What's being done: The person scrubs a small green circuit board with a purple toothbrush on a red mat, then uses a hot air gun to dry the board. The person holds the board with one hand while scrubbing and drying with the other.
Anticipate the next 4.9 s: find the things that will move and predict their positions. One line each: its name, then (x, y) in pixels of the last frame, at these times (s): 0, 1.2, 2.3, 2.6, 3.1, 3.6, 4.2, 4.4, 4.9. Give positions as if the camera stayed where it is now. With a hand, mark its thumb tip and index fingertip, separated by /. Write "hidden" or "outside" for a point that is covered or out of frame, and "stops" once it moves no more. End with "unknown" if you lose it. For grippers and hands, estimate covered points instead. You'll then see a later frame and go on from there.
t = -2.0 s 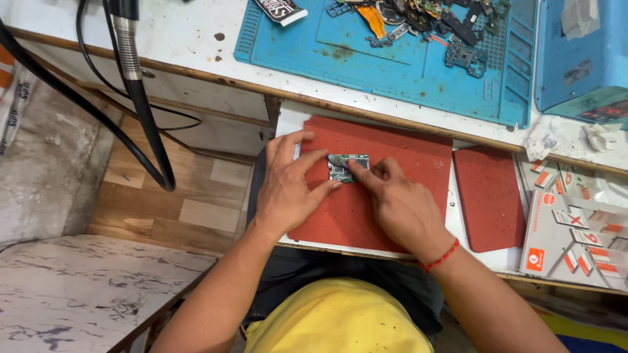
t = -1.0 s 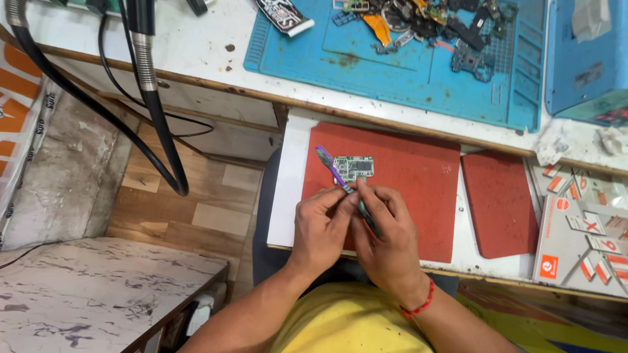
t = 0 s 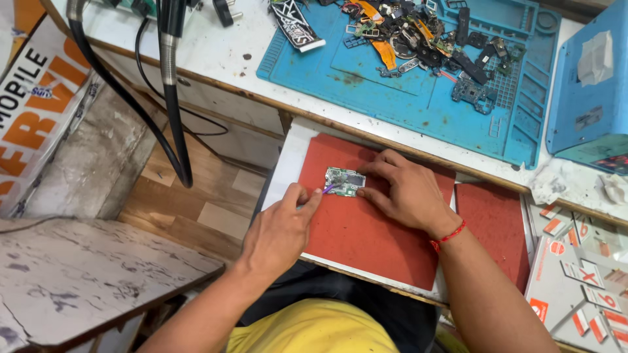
purple toothbrush: (326, 190) (324, 206) (345, 204) (342, 200) (321, 192) (327, 198) (339, 205) (337, 201) (337, 206)
left hand: (304, 214)/(319, 190) (305, 220)/(315, 208) (337, 228)/(338, 209) (327, 225)/(331, 202) (310, 213)/(314, 198) (313, 218)/(321, 201) (323, 225)/(330, 209) stops

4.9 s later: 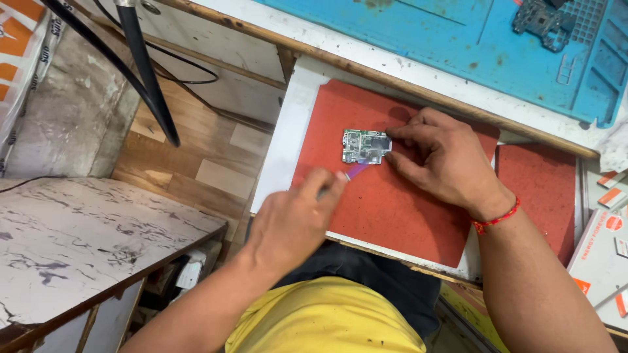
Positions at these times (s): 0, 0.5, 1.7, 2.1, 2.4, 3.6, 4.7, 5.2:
purple toothbrush: (351, 174) (347, 172) (326, 150) (352, 171) (331, 151) (330, 155) (358, 168) (367, 176)
left hand: (331, 194)/(342, 175) (327, 194)/(339, 176) (314, 174)/(320, 160) (328, 187)/(333, 174) (315, 172)/(323, 158) (312, 177)/(321, 165) (331, 194)/(348, 169) (334, 204)/(351, 176)

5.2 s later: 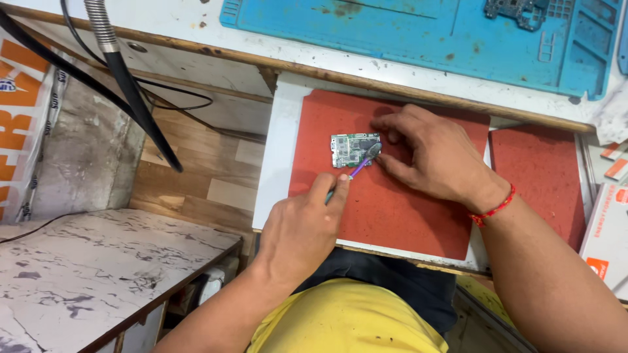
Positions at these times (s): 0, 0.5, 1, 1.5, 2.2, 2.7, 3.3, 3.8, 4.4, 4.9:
purple toothbrush: (354, 174) (326, 173) (336, 177) (334, 170) (341, 176) (342, 171) (318, 162) (313, 169) (328, 173) (327, 171)
left hand: (325, 205)/(339, 176) (304, 198)/(317, 180) (310, 199)/(327, 179) (308, 195)/(324, 175) (312, 208)/(327, 180) (315, 197)/(331, 173) (300, 191)/(312, 171) (291, 194)/(307, 170) (307, 198)/(319, 179) (306, 195)/(319, 177)

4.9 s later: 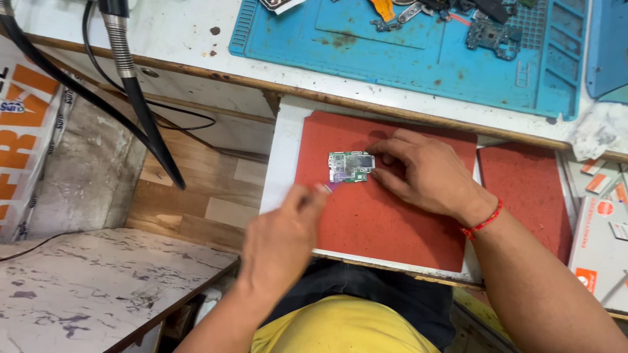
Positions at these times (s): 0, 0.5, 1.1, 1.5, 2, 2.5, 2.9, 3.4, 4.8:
purple toothbrush: (331, 186) (322, 178) (317, 178) (319, 179) (313, 177) (316, 179) (325, 186) (322, 186) (338, 193)
left hand: (311, 210)/(323, 192) (307, 205)/(315, 184) (301, 207)/(309, 185) (306, 203)/(312, 186) (299, 205)/(306, 185) (303, 205)/(309, 186) (304, 212)/(317, 192) (305, 210)/(314, 192) (316, 216)/(329, 195)

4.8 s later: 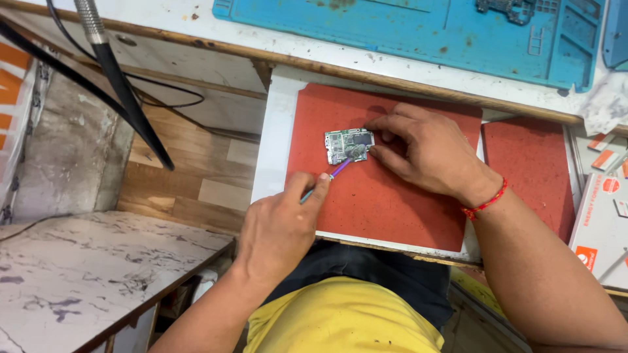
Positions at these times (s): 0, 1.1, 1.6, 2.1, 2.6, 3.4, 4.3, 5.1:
small green circuit board: (348, 145) (352, 146) (353, 152) (350, 143) (353, 144) (353, 142) (356, 147) (360, 158)
right hand: (376, 151)/(371, 126) (378, 153)/(373, 129) (380, 154)/(373, 128) (374, 155)/(381, 134) (375, 158)/(379, 135) (377, 155)/(379, 133) (378, 157)/(375, 133) (368, 192)/(366, 173)

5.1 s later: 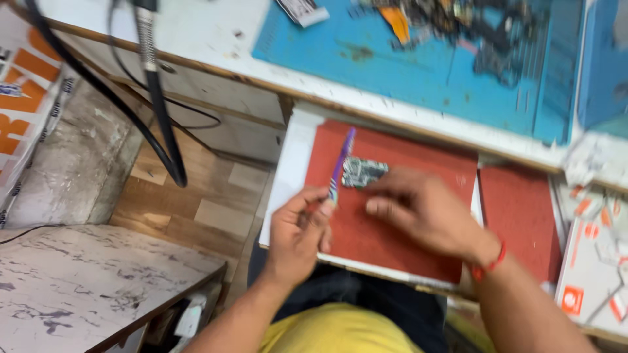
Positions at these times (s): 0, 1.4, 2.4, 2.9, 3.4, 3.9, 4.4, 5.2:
purple toothbrush: (336, 178) (342, 160) (360, 158) (368, 149) (352, 170) (349, 172) (359, 180) (351, 168)
small green circuit board: (364, 173) (346, 154) (349, 158) (346, 159) (350, 154) stops
left hand: (329, 207)/(333, 194) (335, 178)/(317, 148) (345, 185)/(321, 152) (342, 184)/(322, 160) (341, 180)/(325, 158) (344, 180)/(329, 157) (345, 182)/(326, 143) (343, 180)/(328, 150)
right hand: (372, 204)/(369, 186) (377, 203)/(346, 160) (398, 183)/(364, 157) (402, 186)/(373, 151) (388, 205)/(354, 168) (391, 206)/(354, 174) (397, 213)/(366, 176) (383, 200)/(355, 165)

